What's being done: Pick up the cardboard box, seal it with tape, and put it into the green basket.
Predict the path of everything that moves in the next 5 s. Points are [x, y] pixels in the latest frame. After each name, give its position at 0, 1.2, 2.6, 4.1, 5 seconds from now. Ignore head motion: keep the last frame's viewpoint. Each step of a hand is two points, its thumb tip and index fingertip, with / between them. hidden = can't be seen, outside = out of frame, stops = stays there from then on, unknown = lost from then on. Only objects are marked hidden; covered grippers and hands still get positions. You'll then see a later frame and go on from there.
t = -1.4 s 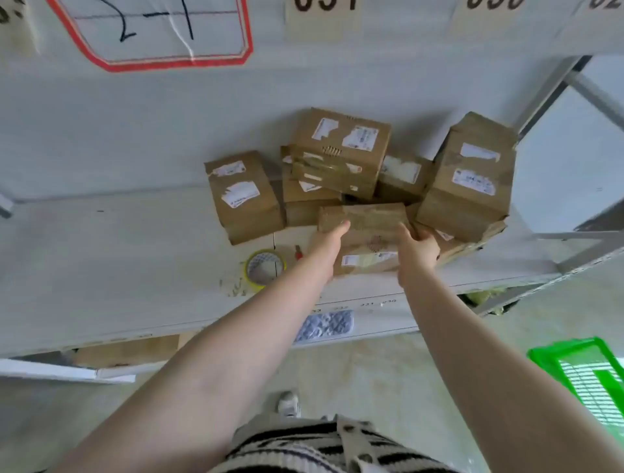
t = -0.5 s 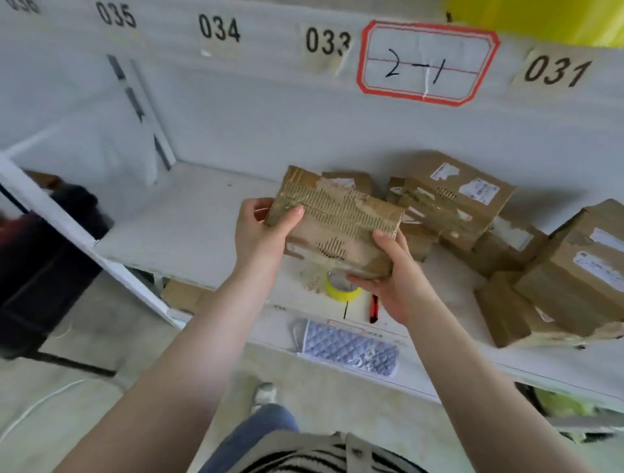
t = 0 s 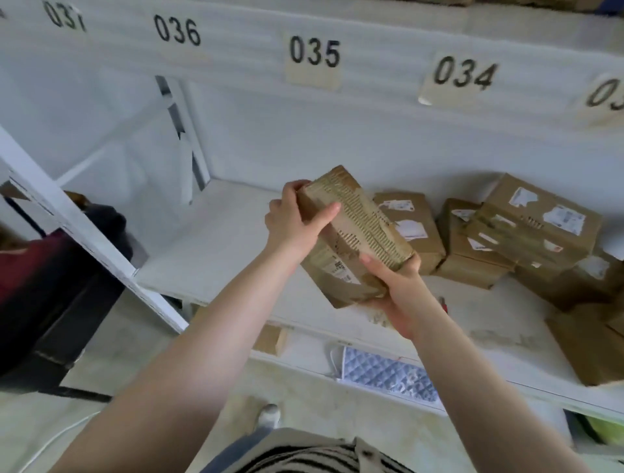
small cardboard box with torn labels: [351, 236] [291, 198] [331, 274] [326, 251] [326, 251]
yellow tape roll: [417, 312] [417, 312] [417, 312] [356, 250] [351, 255]
left hand: [338, 203]/[307, 181] [294, 196]/[299, 205] [319, 266]/[319, 265] [342, 245]/[343, 231] [335, 232]/[328, 243]
right hand: [363, 256]/[390, 246] [339, 225]/[341, 233] [332, 273]/[362, 282] [356, 259]/[353, 256] [335, 241]/[352, 250]

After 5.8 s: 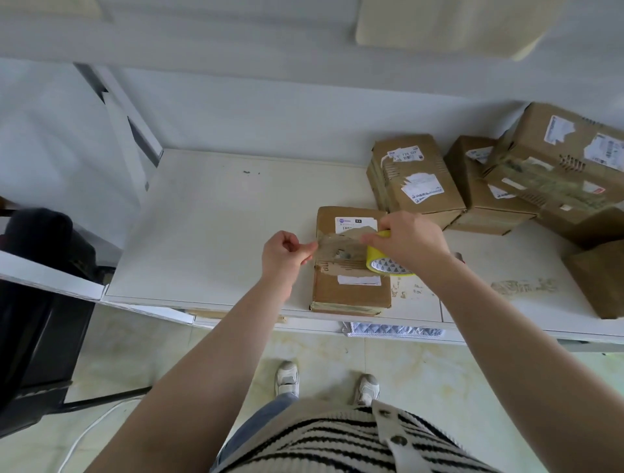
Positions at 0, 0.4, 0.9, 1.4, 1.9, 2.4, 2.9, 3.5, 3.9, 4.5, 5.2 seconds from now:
small cardboard box with torn labels: [351, 260] [351, 260] [351, 260] [353, 258] [359, 254] [363, 253] [363, 256] [372, 255] [374, 254] [382, 253] [381, 254]
yellow tape roll: [389, 256] [385, 256] [384, 255] [389, 254] [411, 263] [409, 267] [408, 268] [409, 270] [406, 269] [407, 270] [406, 263]
left hand: [313, 247]/[294, 247] [314, 245]/[296, 249] [310, 243]/[307, 248] [316, 242]/[311, 261] [316, 242]/[313, 264] [318, 247]/[313, 276] [317, 238]/[314, 258] [371, 234]/[357, 199] [370, 233]/[356, 200] [370, 232]/[355, 201] [384, 242]/[353, 202]
right hand: [359, 231]/[387, 242] [356, 229]/[380, 239] [356, 229]/[379, 240] [358, 227]/[387, 243] [377, 243]/[408, 252] [377, 249]/[400, 260] [377, 248]/[400, 259] [376, 247]/[401, 260] [375, 248]/[399, 260] [377, 247]/[400, 260] [393, 242]/[404, 259]

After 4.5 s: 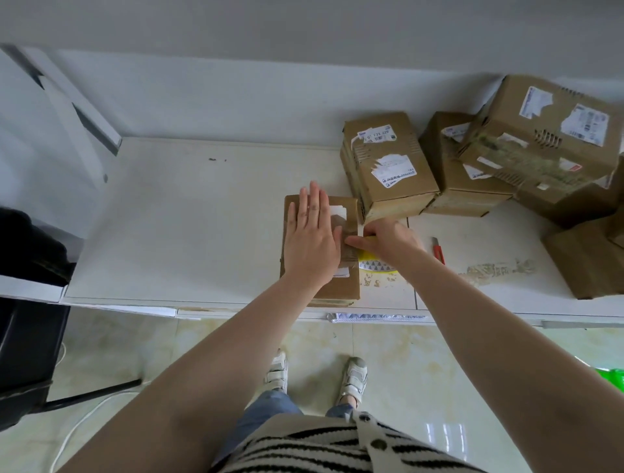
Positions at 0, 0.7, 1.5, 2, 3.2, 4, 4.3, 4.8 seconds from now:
small cardboard box with torn labels: [323, 251] [315, 249] [288, 250] [289, 248] [273, 245] [289, 246] [284, 246] [268, 251]
yellow tape roll: [377, 258] [375, 252] [345, 256] [331, 235] [340, 260] [337, 239] [326, 239] [302, 242]
left hand: [335, 221]/[319, 188] [349, 231]/[317, 189] [327, 235]/[291, 188] [294, 230]/[267, 202] [252, 222]/[266, 232] [280, 230]/[253, 193] [299, 221]/[255, 201] [249, 232]/[251, 226]
right hand: [346, 235]/[370, 249] [361, 230]/[373, 248] [320, 232]/[343, 243] [293, 210]/[325, 212] [300, 236]/[339, 247] [290, 225]/[325, 225] [306, 207]/[321, 226] [267, 218]/[296, 230]

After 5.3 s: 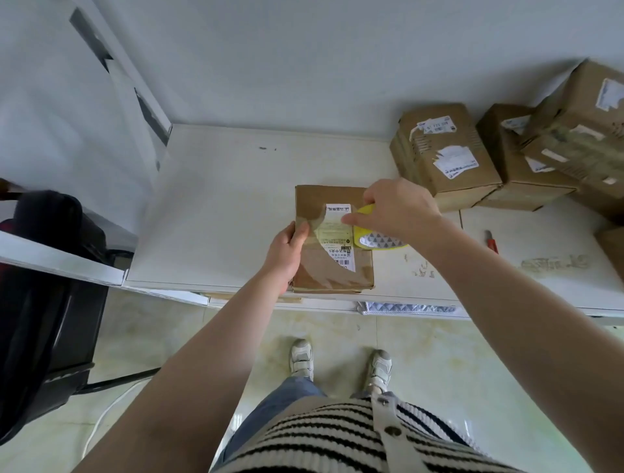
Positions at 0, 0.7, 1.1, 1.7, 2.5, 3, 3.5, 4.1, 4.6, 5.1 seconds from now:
small cardboard box with torn labels: [332, 239] [334, 239] [340, 235] [356, 231] [328, 233] [325, 232] [325, 232] [325, 233] [342, 230] [342, 228]
yellow tape roll: [380, 231] [394, 247] [408, 239] [409, 220] [373, 218] [389, 230] [382, 243] [385, 238] [387, 219] [412, 219]
left hand: [304, 222]/[312, 227] [309, 221]/[311, 224] [343, 223]/[320, 221] [373, 199]/[328, 181] [302, 208]/[295, 204] [294, 209]/[293, 237] [330, 219]/[310, 234] [334, 214]/[316, 226] [336, 204]/[302, 179] [345, 201]/[308, 178]
right hand: [340, 214]/[371, 212] [354, 229]/[385, 237] [370, 224]/[392, 231] [370, 199]/[396, 214] [338, 198]/[354, 205] [352, 210]/[383, 220] [350, 218]/[375, 231] [364, 214]/[387, 229] [361, 188]/[377, 207] [376, 197]/[399, 207]

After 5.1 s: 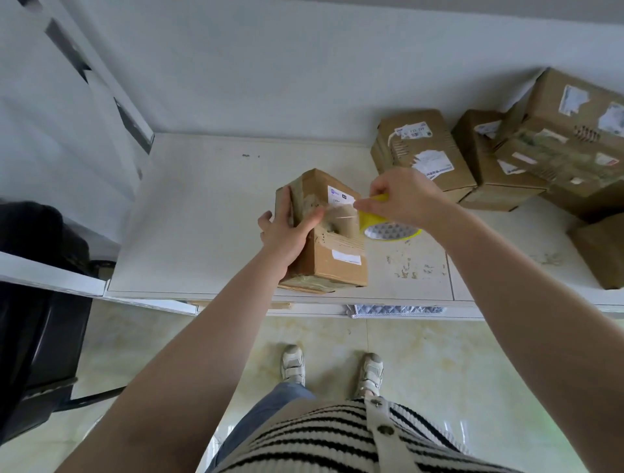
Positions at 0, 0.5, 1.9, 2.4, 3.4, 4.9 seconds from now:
small cardboard box with torn labels: [323, 232] [296, 239] [301, 239] [319, 240] stops
yellow tape roll: [389, 221] [323, 228] [359, 249] [382, 246] [415, 249] [407, 251]
red utility knife: [470, 244] [470, 244] [470, 244] [470, 244] [470, 244] [391, 240]
left hand: [324, 205]/[288, 184] [264, 216]/[263, 222] [316, 218]/[300, 183] [338, 217]/[314, 184] [365, 229]/[340, 187] [356, 229]/[335, 185]
right hand: [353, 201]/[377, 210] [288, 207]/[313, 206] [325, 233]/[361, 241] [347, 228]/[379, 238] [369, 235]/[398, 244] [384, 223]/[391, 242]

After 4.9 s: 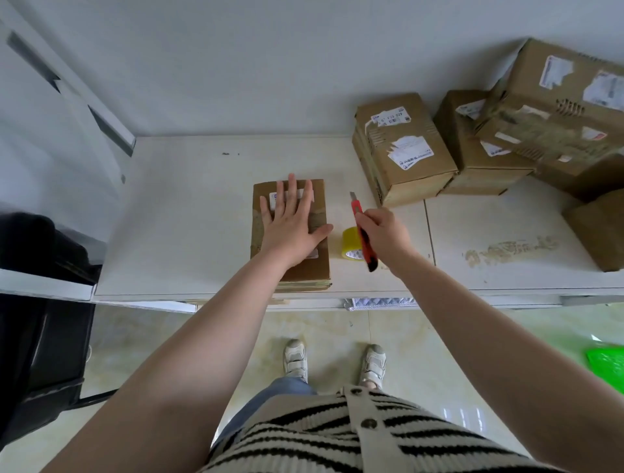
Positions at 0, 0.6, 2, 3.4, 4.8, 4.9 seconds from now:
yellow tape roll: [355, 245] [355, 245] [355, 245] [369, 247] [371, 268] [369, 270]
red utility knife: [364, 232] [374, 260] [409, 264] hidden hidden hidden
left hand: [331, 223]/[307, 179] [332, 226]/[308, 181] [330, 226]/[309, 181] [360, 232]/[352, 236] [364, 228]/[355, 199] [366, 230]/[363, 214]
right hand: [357, 215]/[365, 235] [351, 244]/[358, 249] [374, 238]/[343, 215] [364, 232]/[367, 211] [383, 219]/[374, 229] [383, 222]/[373, 230]

